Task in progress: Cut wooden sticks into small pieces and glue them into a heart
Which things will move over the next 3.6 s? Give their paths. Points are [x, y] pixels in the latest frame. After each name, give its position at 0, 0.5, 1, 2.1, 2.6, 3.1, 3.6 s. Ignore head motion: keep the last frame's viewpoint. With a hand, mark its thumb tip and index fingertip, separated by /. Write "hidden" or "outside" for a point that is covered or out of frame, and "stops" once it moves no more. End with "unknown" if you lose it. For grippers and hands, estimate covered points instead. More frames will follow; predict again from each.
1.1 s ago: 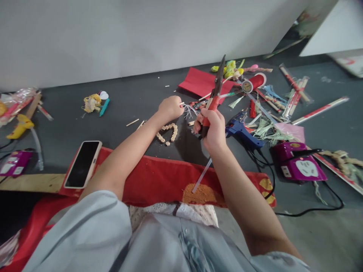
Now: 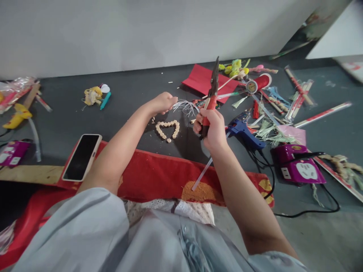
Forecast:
red-handled pruning shears: [212, 96] [190, 106] [176, 115] [188, 112] [186, 112] [181, 114] [177, 115]
thin wooden stick: [175, 99] [146, 115] [145, 117] [161, 131] [162, 132] [162, 133] [163, 129]
left hand: [176, 103]/[171, 106] [147, 118]/[145, 122] [147, 120]/[145, 122] [169, 138]/[169, 137] [171, 136]/[168, 137] [171, 136]/[168, 137] [170, 133]/[170, 133]
right hand: [199, 107]/[205, 114] [181, 123]/[186, 121] [171, 132]/[176, 129] [182, 121]/[180, 124] [182, 122]/[178, 124] [182, 122]/[176, 126] [173, 129]/[174, 130]

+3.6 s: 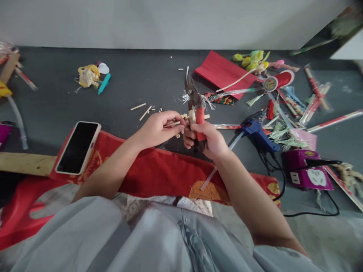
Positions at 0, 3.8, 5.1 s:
red-handled pruning shears: [197, 108] [175, 125] [173, 124]
thin wooden stick: [175, 123] [158, 100] [158, 99]
left hand: [184, 128]/[183, 128] [159, 101]/[159, 103] [159, 99]/[159, 102]
right hand: [190, 125]/[189, 125] [181, 126]/[183, 140] [177, 142]/[179, 140]

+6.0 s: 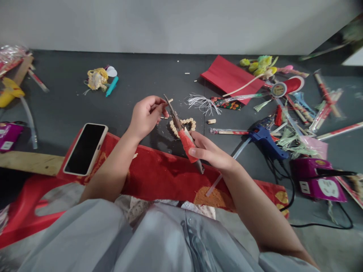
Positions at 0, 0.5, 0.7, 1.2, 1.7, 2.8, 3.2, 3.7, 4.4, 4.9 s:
red-handled pruning shears: [180, 129] [181, 127] [191, 122] [186, 123] [187, 120] [181, 117] [186, 124] [183, 122] [177, 112] [181, 111]
thin wooden stick: [165, 104] [166, 101] [176, 87] [174, 87] [174, 86] [170, 90] [177, 91] [177, 87] [167, 75] [170, 73]
left hand: [166, 104]/[166, 106] [168, 101]/[165, 104] [175, 101]/[172, 109] [196, 138]/[193, 128] [196, 138]/[194, 125] [191, 129]/[192, 126] [194, 137]/[193, 126] [187, 135]/[193, 122] [181, 127]/[188, 113] [187, 130]/[189, 116]
right hand: [184, 150]/[188, 146] [184, 147]/[189, 145] [189, 142]/[190, 137] [184, 147]/[182, 133] [179, 147]/[182, 134] [185, 134]/[183, 131] [242, 171]/[241, 167] [251, 177]/[250, 176] [247, 141]/[250, 139] [232, 140]/[232, 133]

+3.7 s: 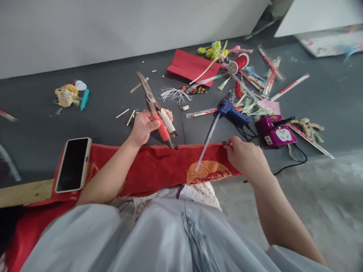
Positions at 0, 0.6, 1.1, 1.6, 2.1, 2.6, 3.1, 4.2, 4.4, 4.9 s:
red-handled pruning shears: [155, 113] [148, 107] [152, 105] [144, 100] [158, 93] [158, 95] [158, 94] [191, 63] [192, 63] [200, 73]
thin wooden stick: [140, 85] [128, 77] [131, 74] [134, 70] [137, 66] [135, 66] [135, 66] [176, 30] [177, 29] [185, 53]
red towel with gold pattern: [160, 168] [159, 162] [155, 162] [155, 162] [155, 162] [159, 159] stops
small cluster of glued wooden pieces: [117, 151] [117, 151] [117, 151] [117, 151] [117, 151] [117, 151] [114, 147] [143, 110] [143, 107] [147, 109]
left hand: [161, 123]/[166, 112] [154, 118]/[159, 106] [159, 119]/[161, 108] [157, 115]/[157, 106] [146, 133]/[146, 136] [140, 135]/[141, 138] [129, 144]/[128, 143] [158, 121]/[155, 115] [156, 116]/[156, 111] [156, 116]/[158, 121]
right hand: [228, 146]/[229, 146] [218, 118]/[220, 116] [203, 119]/[203, 114] unknown

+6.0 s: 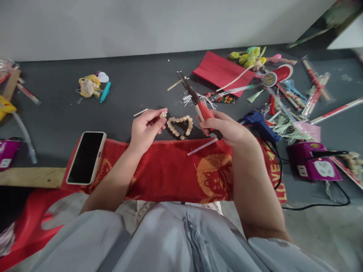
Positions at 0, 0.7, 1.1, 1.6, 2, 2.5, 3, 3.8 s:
small cluster of glued wooden pieces: [163, 114] [162, 114] [169, 118] [166, 135] [167, 140] [168, 141] [168, 131] hidden
left hand: [170, 116]/[168, 112] [164, 111]/[165, 122] [171, 120]/[168, 121] [163, 137]/[159, 140] [165, 141]/[159, 144] [165, 142]/[160, 144] [168, 135]/[158, 137] [163, 119]/[158, 127]

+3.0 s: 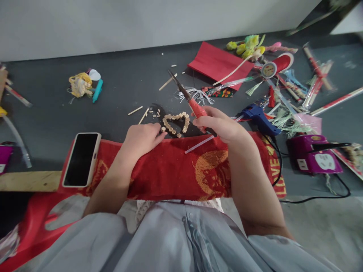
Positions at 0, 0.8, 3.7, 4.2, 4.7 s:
red-handled pruning shears: [191, 101] hidden [162, 124] [161, 124] [165, 119]
thin wooden stick: [168, 82] hidden [136, 93] [136, 93] [142, 87]
left hand: [164, 133]/[155, 135] [158, 117]/[153, 125] [176, 133]/[172, 130] [177, 138]/[170, 133] [152, 113]/[158, 109]

